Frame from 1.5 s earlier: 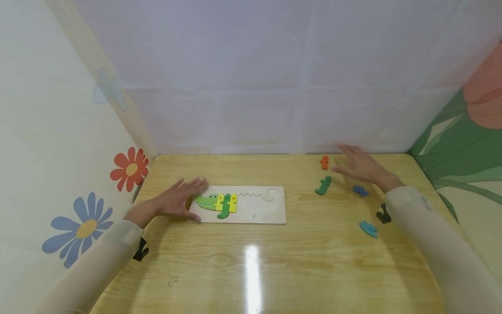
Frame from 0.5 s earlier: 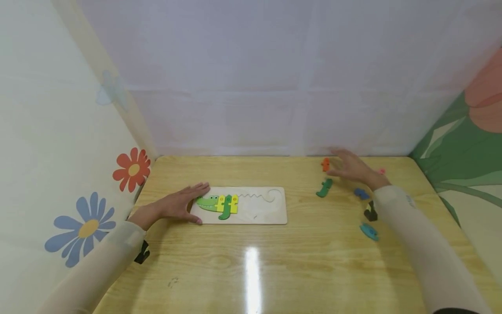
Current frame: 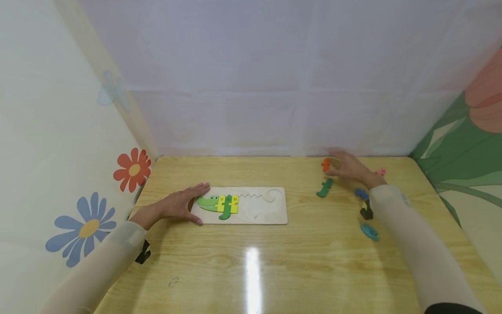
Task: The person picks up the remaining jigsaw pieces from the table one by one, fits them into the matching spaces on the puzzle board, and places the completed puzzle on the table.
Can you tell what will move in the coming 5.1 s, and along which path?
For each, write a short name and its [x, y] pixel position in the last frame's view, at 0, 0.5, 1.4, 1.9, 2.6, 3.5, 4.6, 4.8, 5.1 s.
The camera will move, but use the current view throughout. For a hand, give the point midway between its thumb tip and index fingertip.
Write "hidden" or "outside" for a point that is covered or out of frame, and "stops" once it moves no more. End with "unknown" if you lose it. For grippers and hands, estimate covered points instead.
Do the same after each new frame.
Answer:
orange puzzle piece: [326, 165] [326, 165] [326, 165] [326, 165] [327, 165] [325, 166] [318, 167] [316, 168] [312, 171]
right hand: [319, 163] [317, 164] [317, 166] [317, 166] [317, 166] [316, 167] [309, 169] [307, 169] [303, 172]

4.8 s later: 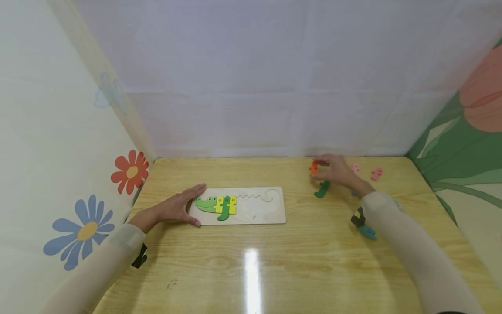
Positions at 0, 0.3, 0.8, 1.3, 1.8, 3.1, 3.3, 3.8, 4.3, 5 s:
orange puzzle piece: [314, 168] [310, 171] [302, 174] [297, 178] [291, 181] [275, 191] [273, 193] [265, 197] [259, 198] [250, 201]
right hand: [305, 170] [300, 173] [293, 176] [287, 180] [282, 183] [265, 193] [262, 194] [255, 198] [248, 201] [240, 202]

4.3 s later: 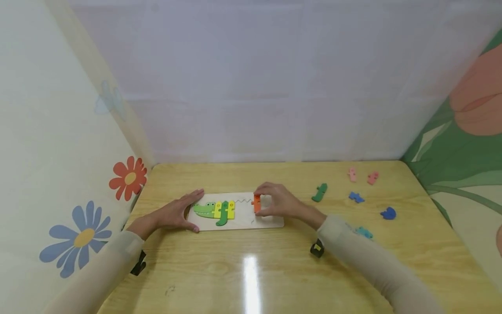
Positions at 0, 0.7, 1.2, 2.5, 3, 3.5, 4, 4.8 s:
orange puzzle piece: [257, 203] [248, 206] [244, 207] [238, 210] stops
right hand: [247, 205] [238, 207] [233, 209] [226, 211] stops

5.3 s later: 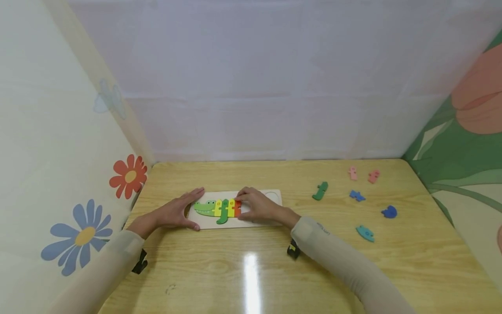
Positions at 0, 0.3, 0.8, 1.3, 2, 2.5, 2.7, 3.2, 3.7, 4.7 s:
right hand: [227, 208] [227, 208] [227, 208] [230, 208] [238, 206] [245, 203] [249, 202] [260, 200] [270, 196] [291, 186]

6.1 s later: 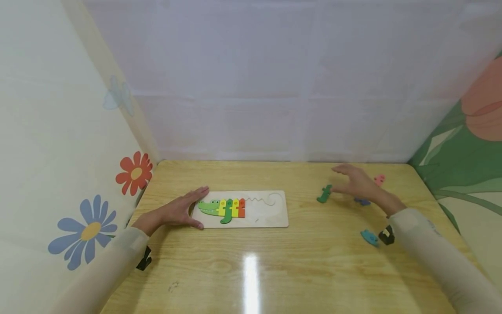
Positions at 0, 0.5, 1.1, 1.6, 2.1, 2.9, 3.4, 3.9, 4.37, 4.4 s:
right hand: [324, 179] [333, 176] [341, 175] [345, 174] [347, 176] stops

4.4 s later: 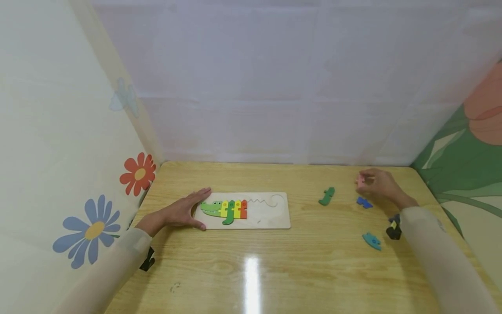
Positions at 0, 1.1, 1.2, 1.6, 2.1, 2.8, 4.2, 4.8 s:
light pink puzzle piece: [360, 181] [354, 182] [353, 181] [350, 183] [344, 183] [336, 185] [314, 191] [306, 195]
right hand: [351, 182] [344, 183] [343, 183] [340, 183] [333, 182] [326, 183] [303, 190] [296, 195]

